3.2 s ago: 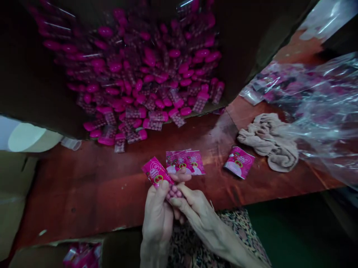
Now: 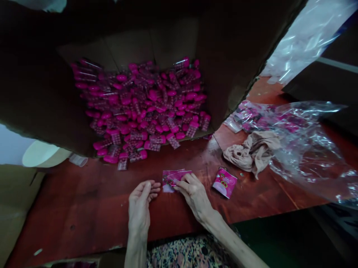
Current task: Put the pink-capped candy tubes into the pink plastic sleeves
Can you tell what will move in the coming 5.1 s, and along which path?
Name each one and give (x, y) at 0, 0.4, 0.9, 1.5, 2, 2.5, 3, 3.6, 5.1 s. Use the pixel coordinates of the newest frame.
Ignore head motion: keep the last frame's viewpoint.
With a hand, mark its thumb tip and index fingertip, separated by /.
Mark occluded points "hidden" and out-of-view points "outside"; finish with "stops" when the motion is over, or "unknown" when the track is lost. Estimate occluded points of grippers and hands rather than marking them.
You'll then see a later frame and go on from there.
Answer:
pink plastic sleeve: (180, 179) (174, 184) (172, 188) (159, 182) (144, 174) (147, 170) (150, 167) (153, 166) (163, 161)
pink-capped candy tube: (173, 141) (173, 141) (173, 141) (173, 141) (173, 147) (169, 173) (170, 175) (172, 177) (179, 175)
left hand: (151, 182)/(153, 183) (170, 179)/(170, 176) (171, 182)/(171, 179) (156, 175)/(156, 175) (141, 169)/(140, 168) (144, 164)/(146, 165) (145, 163)/(150, 163) (149, 161)/(153, 163) (175, 168)/(177, 166)
right hand: (177, 185)/(176, 189) (174, 192)/(177, 176) (179, 186)/(178, 199) (176, 168)/(175, 171) (174, 152)/(177, 152) (167, 182)/(173, 182) (169, 182)/(174, 182) (170, 183)/(176, 183) (178, 181)/(178, 176)

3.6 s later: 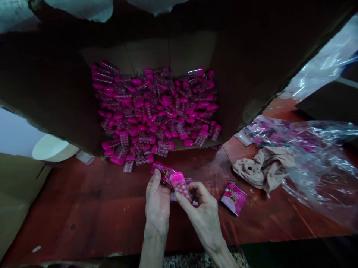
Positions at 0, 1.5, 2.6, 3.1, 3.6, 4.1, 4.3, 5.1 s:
pink plastic sleeve: (163, 173) (174, 170) (123, 204) hidden hidden hidden hidden hidden
pink-capped candy tube: (181, 186) (189, 185) (130, 207) hidden hidden hidden hidden hidden
pink plastic sleeve: hidden hidden (194, 192) (194, 192) (191, 189) (192, 193) (189, 194) (169, 188)
left hand: (159, 168)/(162, 170) (185, 178)/(187, 176) (141, 202)/(147, 201) (85, 228)/(100, 216) (168, 196)/(168, 192) (189, 188)/(190, 185) (189, 190)/(187, 188) (163, 179)/(163, 177)
right hand: (179, 192)/(184, 193) (188, 192)/(188, 186) (220, 182)/(222, 179) (255, 172)/(255, 168) (195, 191)/(191, 196) (195, 199)/(199, 183) (192, 197)/(190, 203) (191, 160)/(189, 158)

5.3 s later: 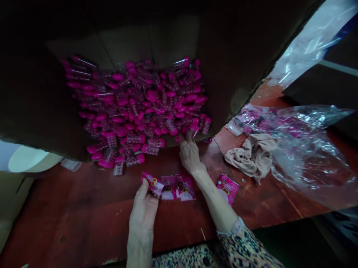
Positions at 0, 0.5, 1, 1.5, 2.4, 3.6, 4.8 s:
pink plastic sleeve: (153, 185) (150, 183) (144, 178) (149, 176) (157, 170) (160, 175) (170, 176)
pink-capped candy tube: (181, 138) (169, 165) (175, 167) (167, 185) (175, 184) (178, 186) (178, 184)
left hand: (147, 181)/(147, 177) (144, 179)/(144, 176) (136, 177)/(137, 173) (142, 173)/(150, 172) (162, 175)/(161, 172) (171, 183)/(174, 176) (179, 183)/(186, 188)
right hand: (183, 144)/(177, 136) (179, 163)/(170, 155) (173, 171)/(175, 167) (161, 190)/(168, 186) (169, 189)/(173, 183) (171, 191)/(173, 184) (173, 195)/(176, 194)

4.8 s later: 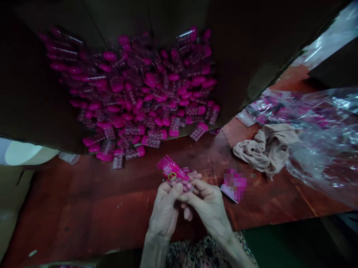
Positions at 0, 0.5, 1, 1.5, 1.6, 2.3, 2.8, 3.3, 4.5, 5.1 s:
pink plastic sleeve: (172, 172) (177, 175) (93, 217) hidden hidden hidden hidden hidden hidden hidden
pink-capped candy tube: (181, 181) (179, 179) (100, 216) hidden hidden hidden hidden hidden hidden hidden
pink plastic sleeve: hidden hidden (189, 182) (189, 182) (189, 182) (184, 179) (183, 184) (177, 176) (181, 180) (160, 171)
pink plastic sleeve: hidden hidden hidden hidden hidden hidden hidden (199, 175) hidden (180, 178)
left hand: (182, 181)/(190, 185) (184, 184)/(196, 188) (112, 214)/(121, 207) (77, 237)/(89, 218) (91, 225)/(101, 208) (163, 193)/(167, 189) (180, 180)/(179, 179) (177, 176)/(173, 167) (183, 176)/(180, 173) (156, 164)/(152, 166)
right hand: (176, 193)/(179, 191) (175, 195)/(180, 198) (239, 163)/(243, 154) (256, 149)/(252, 149) (236, 157)/(235, 153) (191, 180)/(186, 179) (187, 190)/(188, 181) (204, 178)/(200, 180) (190, 186)/(184, 181) (194, 134)/(204, 130)

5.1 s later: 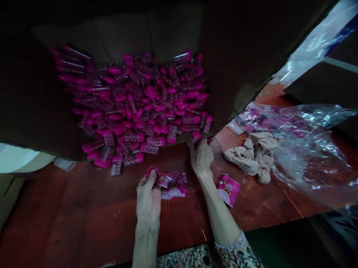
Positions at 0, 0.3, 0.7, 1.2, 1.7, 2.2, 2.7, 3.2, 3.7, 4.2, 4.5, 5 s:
pink plastic sleeve: (158, 177) (156, 175) (159, 171) (162, 171) (168, 167) (173, 166) (173, 170) (178, 169) (182, 169) (184, 172) (181, 170) (190, 180)
pink-capped candy tube: (195, 139) (188, 155) (177, 181) (179, 182) (183, 182) (183, 186) (183, 189) (183, 185) (185, 185) (187, 184) (185, 187) (192, 186)
left hand: (155, 170)/(151, 172) (152, 169)/(149, 169) (153, 166)/(155, 167) (157, 166)/(157, 166) (170, 169)/(167, 165) (178, 173)/(172, 166) (178, 176)/(174, 170) (186, 178)/(180, 171) (185, 177)/(186, 176) (186, 180)/(190, 181) (182, 176)/(185, 180) (192, 188)/(193, 191)
right hand: (190, 142)/(199, 138) (186, 156)/(192, 151) (178, 189)/(180, 171) (181, 189)/(181, 171) (183, 189)/(182, 180) (183, 193)/(179, 180) (186, 192)/(182, 179) (186, 191)/(181, 181) (187, 190)/(184, 187) (187, 189)/(186, 189) (184, 196)/(189, 179) (189, 194)/(196, 193)

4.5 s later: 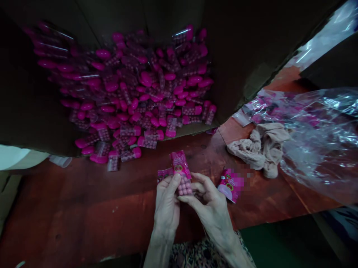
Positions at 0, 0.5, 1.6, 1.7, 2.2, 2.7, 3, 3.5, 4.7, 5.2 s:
pink plastic sleeve: (180, 165) (190, 177) hidden hidden hidden hidden hidden hidden hidden hidden
pink-capped candy tube: (184, 185) (192, 184) hidden hidden hidden hidden hidden hidden hidden hidden
pink plastic sleeve: hidden hidden (177, 180) (177, 180) (175, 182) (171, 194) (164, 198) (152, 184) (145, 177) (147, 176)
pink-capped candy tube: (171, 127) (171, 127) (171, 127) (171, 127) (171, 127) (171, 127) (171, 127) (170, 128) (169, 181) (170, 184)
left hand: (181, 173)/(185, 177) (192, 186)/(193, 189) unknown
right hand: (183, 193)/(189, 175) (189, 193)/(196, 191) (250, 160)/(249, 157) (229, 168)/(232, 160) (179, 180)/(177, 182) (172, 200)/(172, 195) (169, 194)/(171, 210) (178, 148)/(166, 135) (162, 186)/(170, 184) (162, 189)/(170, 186)

